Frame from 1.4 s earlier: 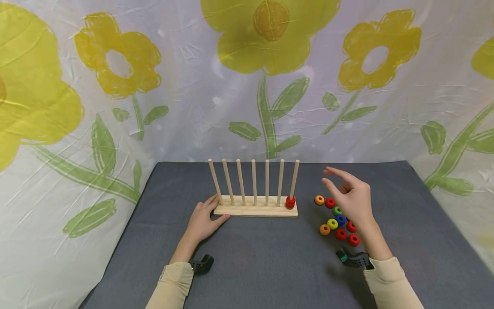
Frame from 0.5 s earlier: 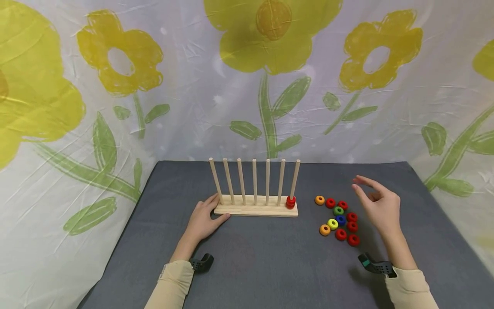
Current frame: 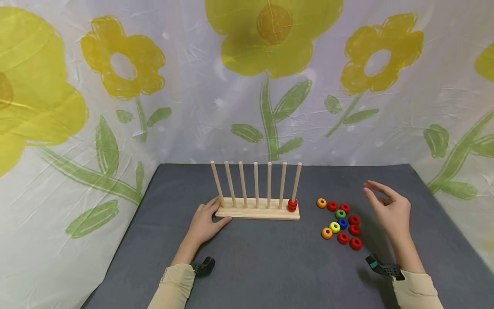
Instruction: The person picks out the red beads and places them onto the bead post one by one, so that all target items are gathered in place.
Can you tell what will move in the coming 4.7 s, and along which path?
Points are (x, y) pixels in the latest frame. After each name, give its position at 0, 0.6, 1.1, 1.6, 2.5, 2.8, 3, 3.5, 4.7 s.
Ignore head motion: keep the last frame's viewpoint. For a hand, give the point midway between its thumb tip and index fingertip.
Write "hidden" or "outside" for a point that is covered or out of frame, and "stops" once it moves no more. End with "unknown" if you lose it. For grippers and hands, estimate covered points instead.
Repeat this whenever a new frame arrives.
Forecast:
right hand: (356, 185) (355, 194) (352, 199) (347, 203) (340, 207) stops

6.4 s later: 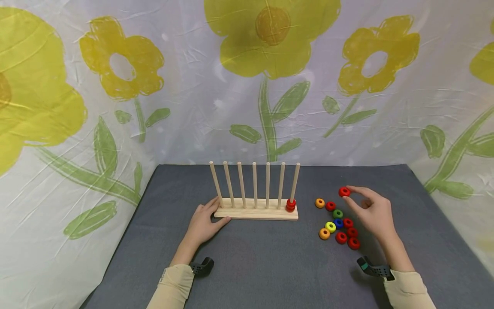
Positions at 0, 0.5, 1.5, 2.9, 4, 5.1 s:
red ring bead: (344, 191) (339, 191) (326, 185) (311, 173) (305, 162) (299, 164)
right hand: (337, 193) (333, 192) (319, 185) (304, 174) (299, 164) (293, 165)

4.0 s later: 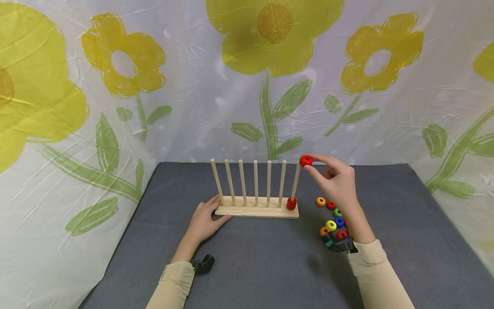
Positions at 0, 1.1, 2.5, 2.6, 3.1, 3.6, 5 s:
red ring bead: (306, 160) (300, 162) (293, 197) stops
right hand: (300, 162) (294, 164) (292, 166) (292, 166) (297, 170) (311, 174) (335, 188)

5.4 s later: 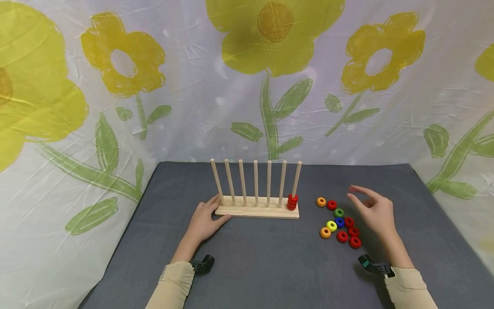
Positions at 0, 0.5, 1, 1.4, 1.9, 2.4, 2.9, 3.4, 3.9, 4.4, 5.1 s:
red ring bead: (331, 204) (331, 204) (331, 204) (331, 204) (331, 204) (331, 204) (330, 204) (331, 203) (332, 194) (327, 185) (324, 177)
right hand: (341, 191) (342, 198) (337, 202) (332, 202) (330, 202) (327, 202) (325, 203) (325, 202) (325, 194) (321, 186) (318, 176)

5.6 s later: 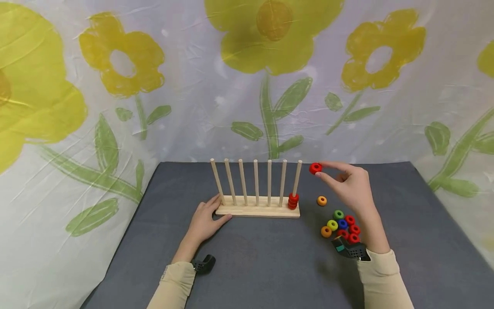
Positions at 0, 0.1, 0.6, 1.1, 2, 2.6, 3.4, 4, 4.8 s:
red ring bead: (316, 168) (314, 168) (321, 164) (313, 162) (304, 160) (302, 160) (300, 161) (300, 162) (294, 192)
right hand: (311, 169) (310, 169) (316, 166) (309, 165) (300, 162) stops

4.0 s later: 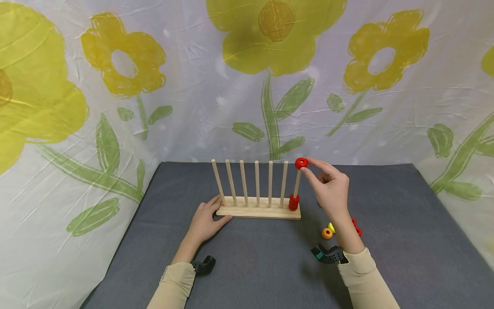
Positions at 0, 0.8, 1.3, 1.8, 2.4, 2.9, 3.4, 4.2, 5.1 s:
red ring bead: (301, 163) (295, 194) stops
right hand: (297, 165) (298, 165) (299, 165) (305, 165) (311, 167) (319, 169) (329, 175) (344, 186) (357, 204)

